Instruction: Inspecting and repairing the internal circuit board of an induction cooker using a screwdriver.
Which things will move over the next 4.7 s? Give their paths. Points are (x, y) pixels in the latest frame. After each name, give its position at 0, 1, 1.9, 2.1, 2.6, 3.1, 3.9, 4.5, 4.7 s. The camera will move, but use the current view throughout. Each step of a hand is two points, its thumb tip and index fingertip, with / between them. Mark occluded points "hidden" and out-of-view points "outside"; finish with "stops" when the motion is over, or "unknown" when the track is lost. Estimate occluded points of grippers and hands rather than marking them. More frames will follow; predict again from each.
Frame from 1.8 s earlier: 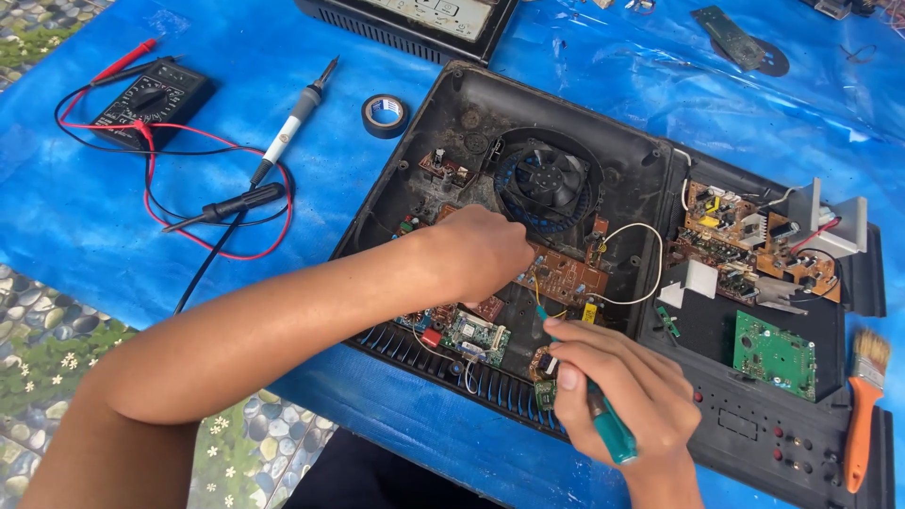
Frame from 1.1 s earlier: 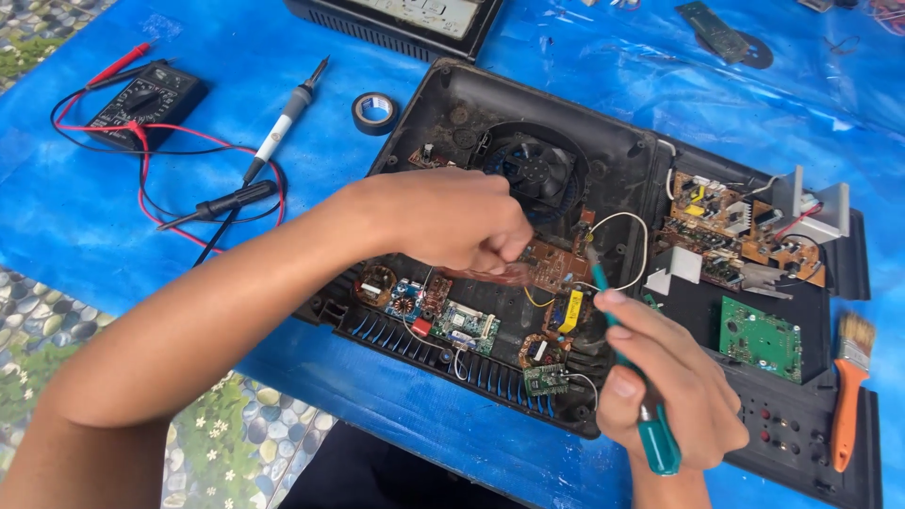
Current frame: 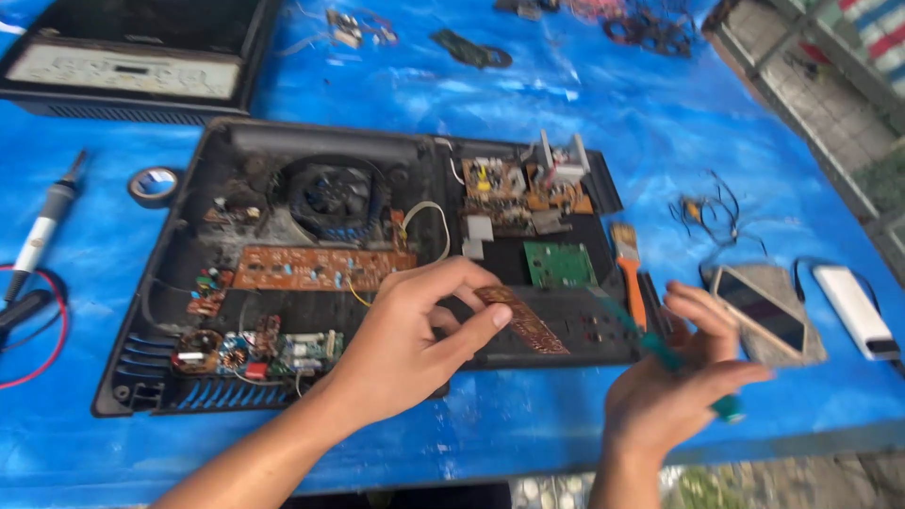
teal screwdriver: (667, 353) (626, 412) (628, 424) (640, 434) (638, 437) (639, 444) (645, 453) (643, 455) (654, 456)
small brown circuit board strip: (523, 320) (564, 379) (567, 381) (567, 380) (567, 384) (567, 391) stops
left hand: (503, 316)/(517, 302) (564, 378)/(575, 362) (562, 381)/(560, 378) (560, 381)/(566, 375) (567, 384)/(576, 373) (567, 387)/(580, 372) (570, 389)/(581, 376) (571, 390)/(581, 379) (578, 391)/(584, 384)
right hand: (752, 374)/(679, 308) (702, 410)/(630, 430) (705, 418)/(636, 450) (702, 421)/(638, 455) (699, 427)/(632, 458) (702, 434)/(633, 463) (732, 453)/(645, 475) (719, 452)/(637, 475) (729, 453)/(644, 480)

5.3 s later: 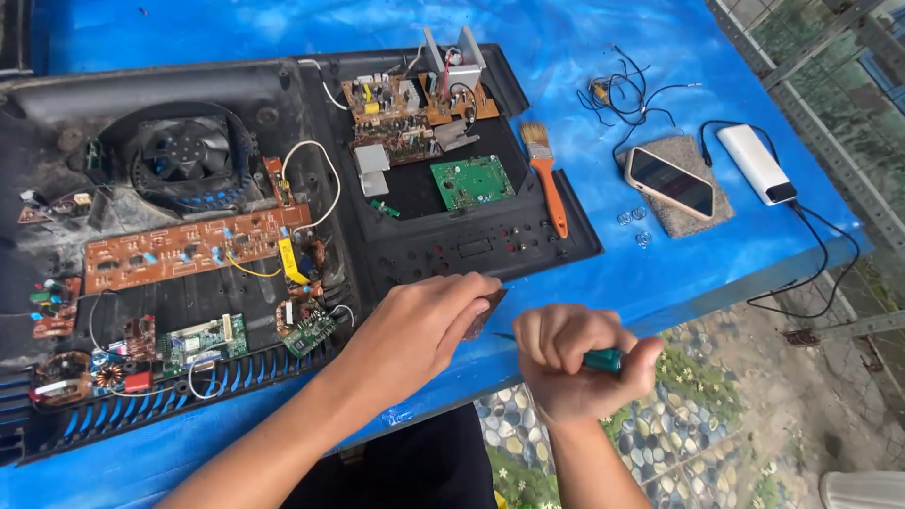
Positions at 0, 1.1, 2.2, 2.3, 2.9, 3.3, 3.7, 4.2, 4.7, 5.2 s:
teal screwdriver: (566, 351) (545, 343) (536, 338) (533, 335) (533, 331) (534, 331) (531, 332) (541, 331) (529, 334) (531, 332)
right hand: (646, 336)/(564, 373) (628, 337)/(545, 361) (610, 324)/(531, 352) (607, 322)/(529, 350) (602, 316)/(525, 346) (612, 315)/(531, 343) (616, 318)/(535, 346) (624, 324)/(538, 348) (611, 319)/(529, 350) (611, 320)/(528, 351)

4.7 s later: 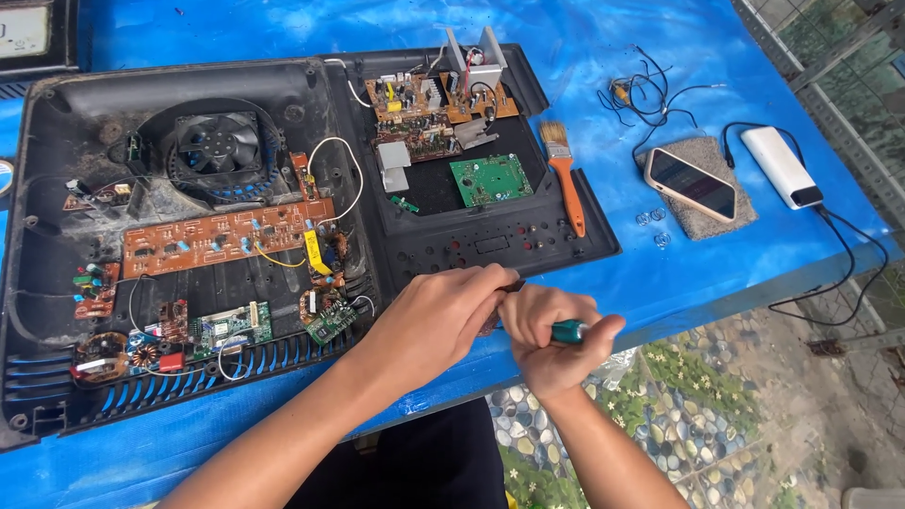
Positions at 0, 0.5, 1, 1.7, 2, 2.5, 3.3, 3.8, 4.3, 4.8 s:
teal screwdriver: (546, 329) (547, 327) (552, 334) (554, 325) (569, 334) (554, 321) (528, 349) (528, 353) (516, 346) (519, 342)
left hand: (500, 298)/(515, 292) (500, 300)/(515, 293) (499, 301)/(513, 293) (507, 296)/(516, 295) (506, 294)/(515, 292) (504, 295)/(515, 291) (493, 293)/(503, 277) (496, 297)/(505, 279) (506, 319)/(514, 298) (507, 326)/(518, 297)
right hand: (629, 316)/(545, 345) (629, 316)/(544, 346) (628, 319)/(544, 350) (650, 324)/(563, 351) (649, 322)/(561, 348) (646, 319)/(559, 343) (490, 332)/(504, 328) (496, 332)/(504, 319) (501, 335)/(509, 338) (499, 330)/(508, 335)

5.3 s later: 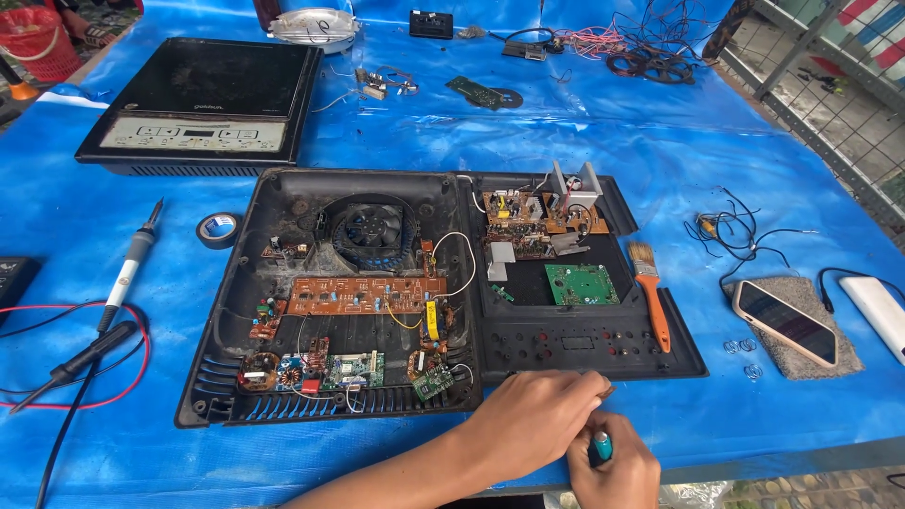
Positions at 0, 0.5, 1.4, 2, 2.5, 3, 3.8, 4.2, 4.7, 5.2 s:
teal screwdriver: (601, 447) (612, 449) (600, 447) (650, 472) outside (761, 508) (640, 434) (646, 434) (645, 438) (658, 436)
small brown circuit board strip: hidden hidden (593, 402) (579, 395) stops
left hand: (589, 408)/(597, 394) (587, 405)/(597, 395) (593, 408)/(597, 395) (580, 387)/(588, 370) (579, 388)/(588, 371) (576, 385)/(587, 367) (578, 378)/(586, 378) (578, 381)/(588, 385) stops
right hand: (581, 431)/(584, 428) (583, 432)/(583, 433) (589, 430)/(590, 434) (616, 422)/(597, 414) outside outside (728, 437)/(671, 466) (731, 438)/(673, 464) (719, 433)/(662, 459) (732, 430)/(675, 457)

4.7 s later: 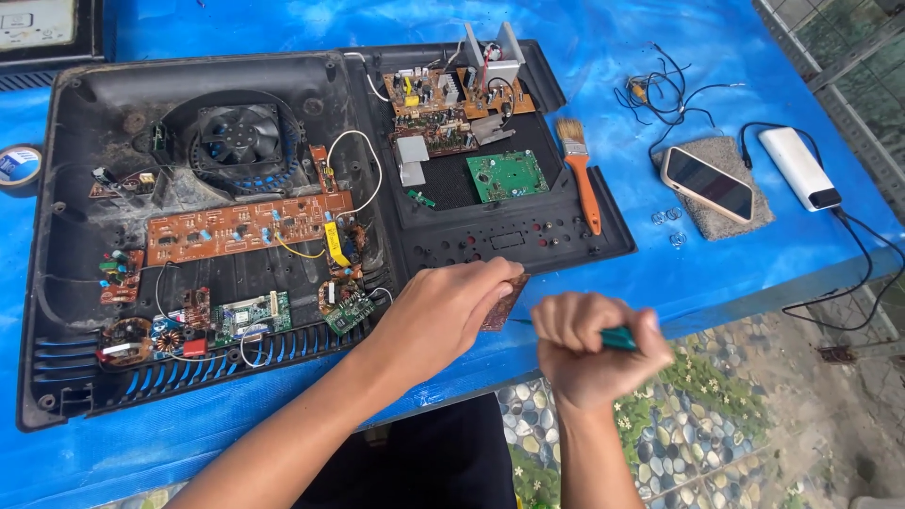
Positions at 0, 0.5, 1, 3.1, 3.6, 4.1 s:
teal screwdriver: (580, 331) (593, 325) (584, 321) hidden hidden (505, 454)
small brown circuit board strip: (505, 303) (508, 299) (509, 298) (473, 229) (408, 188) (439, 204)
left hand: (507, 286)/(519, 286) (510, 285)/(523, 286) (511, 285)/(525, 285) (464, 237)/(451, 213) (368, 198)/(330, 187) (408, 213)/(376, 200)
right hand: (653, 314)/(597, 347) (665, 308)/(609, 341) (675, 309)/(615, 344) unknown

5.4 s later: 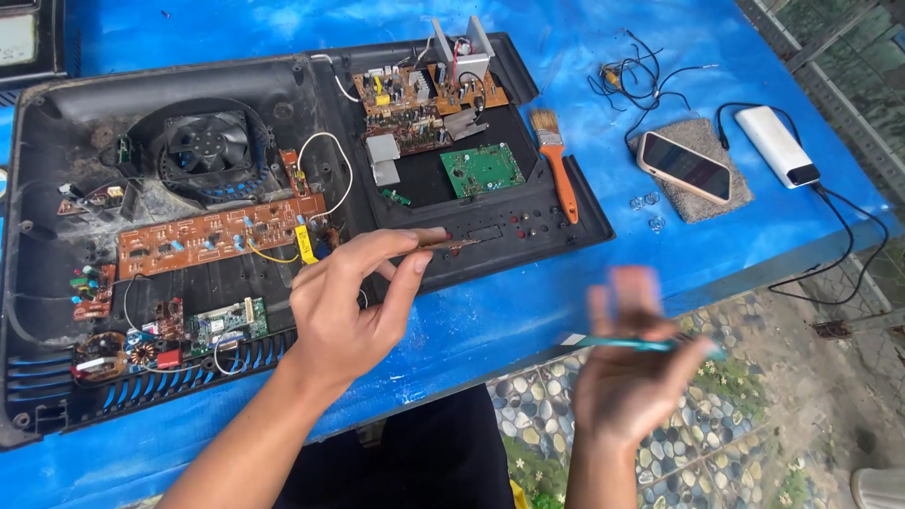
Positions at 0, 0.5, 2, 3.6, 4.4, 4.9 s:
teal screwdriver: (643, 345) (652, 387) (553, 297) hidden hidden (527, 359)
small brown circuit board strip: (441, 245) (441, 250) (492, 285) hidden hidden (472, 271)
left hand: (420, 260)/(411, 239) (432, 264)/(423, 246) (478, 293)/(491, 279) (500, 291)/(479, 277) (461, 257)/(453, 277) (443, 252)/(444, 275)
right hand: (698, 348)/(637, 339) (724, 398)/(653, 387) (511, 282)/(506, 278) unknown

